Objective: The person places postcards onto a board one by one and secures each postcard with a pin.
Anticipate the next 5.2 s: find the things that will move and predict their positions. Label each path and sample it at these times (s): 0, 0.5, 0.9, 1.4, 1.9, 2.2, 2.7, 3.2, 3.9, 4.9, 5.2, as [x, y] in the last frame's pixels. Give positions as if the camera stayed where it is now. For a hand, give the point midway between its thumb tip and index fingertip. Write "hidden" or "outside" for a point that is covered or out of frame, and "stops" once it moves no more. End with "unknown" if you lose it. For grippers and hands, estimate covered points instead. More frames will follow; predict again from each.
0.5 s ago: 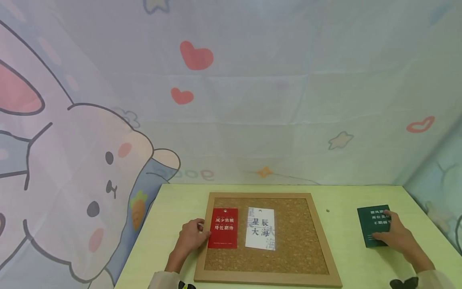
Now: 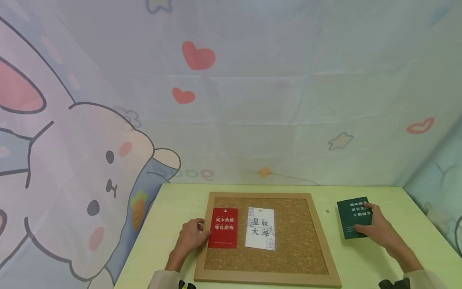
dark green postcard: [356, 218] [327, 216] [310, 224] [298, 228] [298, 231] stops
left hand: [207, 222] [207, 222] [208, 222] [207, 222] [208, 222] [208, 222] [207, 222] [224, 220] [286, 265] stops
right hand: [351, 208] [323, 207] [306, 215] [295, 219] [294, 223] [293, 224] [292, 227] [292, 227] [293, 227] [308, 211] [321, 207]

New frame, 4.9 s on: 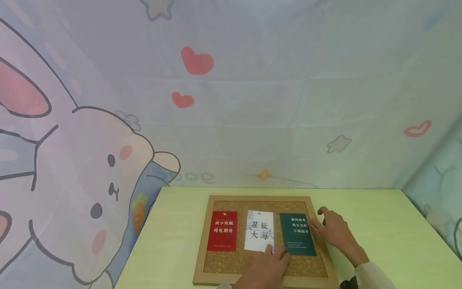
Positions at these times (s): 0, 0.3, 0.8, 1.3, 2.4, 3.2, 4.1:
small metal pin: [327, 214] [327, 214] [327, 214] [312, 210] [293, 213] [293, 215] hidden
right hand: [307, 213] [320, 209] [319, 212] [304, 207] [288, 211] [289, 210] unknown

